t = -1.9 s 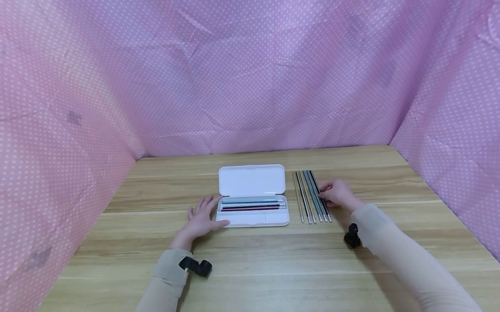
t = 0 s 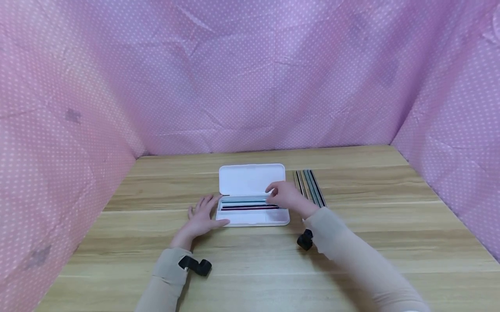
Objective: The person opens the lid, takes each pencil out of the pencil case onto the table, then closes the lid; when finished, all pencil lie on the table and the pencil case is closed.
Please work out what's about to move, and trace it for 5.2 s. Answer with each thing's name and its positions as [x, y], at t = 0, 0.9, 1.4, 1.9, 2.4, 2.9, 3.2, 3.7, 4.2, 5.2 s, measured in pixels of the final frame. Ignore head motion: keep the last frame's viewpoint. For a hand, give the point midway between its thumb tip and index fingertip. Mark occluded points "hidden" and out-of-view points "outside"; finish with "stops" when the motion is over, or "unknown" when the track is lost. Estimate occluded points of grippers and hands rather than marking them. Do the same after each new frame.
teal pencil: [253, 202] [253, 202] [252, 204] [252, 205] [252, 205] [252, 205] [252, 205] [250, 194] [250, 189] [295, 182]
right hand: [265, 199] [256, 206] [256, 207] [256, 208] [257, 210] [258, 210] [257, 209] [253, 201] [252, 198] [294, 189]

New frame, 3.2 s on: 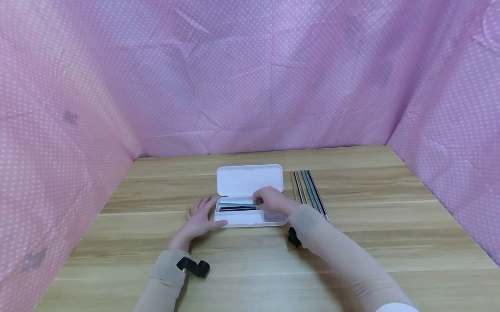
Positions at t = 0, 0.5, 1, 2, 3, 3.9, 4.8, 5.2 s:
teal pencil: [250, 205] [248, 194] [248, 189] [292, 182] [328, 186] [329, 191] [326, 194] [324, 195]
right hand: [255, 210] [251, 201] [250, 198] [292, 189] [326, 190] [330, 197] [325, 196] [323, 197]

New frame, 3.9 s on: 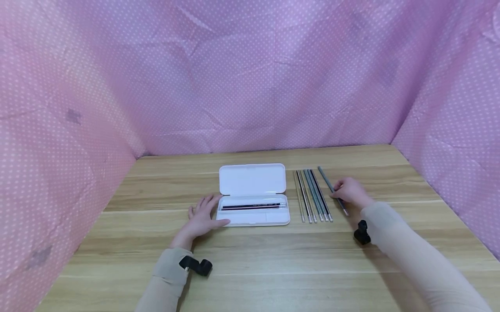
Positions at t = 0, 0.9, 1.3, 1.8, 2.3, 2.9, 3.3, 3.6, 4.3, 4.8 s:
right hand: [333, 196] [329, 196] [326, 196] [326, 196] [317, 185] [282, 196] [263, 198] [254, 200] [253, 208] [253, 209]

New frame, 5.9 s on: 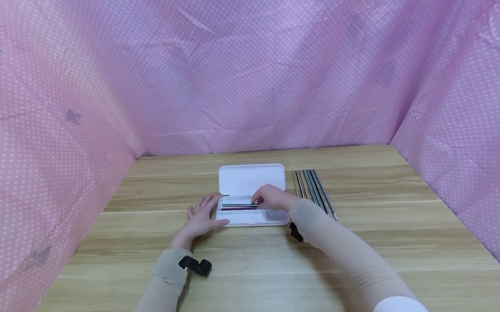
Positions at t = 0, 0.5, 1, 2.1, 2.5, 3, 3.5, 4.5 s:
black pencil: [253, 205] [250, 193] [254, 188] [301, 189] [324, 183] [335, 187] [336, 190] [332, 194]
right hand: [253, 208] [248, 197] [252, 192] [298, 192] [319, 188] [332, 189] [334, 192] [331, 196]

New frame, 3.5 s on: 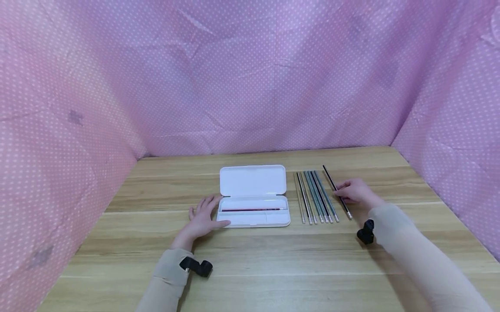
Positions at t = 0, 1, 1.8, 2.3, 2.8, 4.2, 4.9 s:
right hand: [335, 194] [332, 197] [331, 197] [330, 197] [330, 194] [260, 204] [248, 207]

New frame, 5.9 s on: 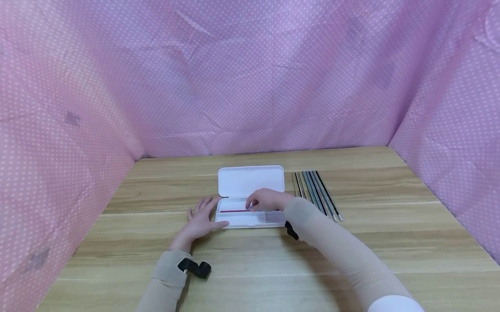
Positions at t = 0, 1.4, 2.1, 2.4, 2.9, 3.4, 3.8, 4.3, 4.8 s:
red pencil: [252, 211] [251, 205] [283, 195] [300, 194] [330, 190] [344, 190] [341, 192] [338, 195] [335, 195]
right hand: [246, 212] [246, 208] [279, 195] [297, 192] [328, 188] [340, 188] [337, 191] [335, 195] [334, 196]

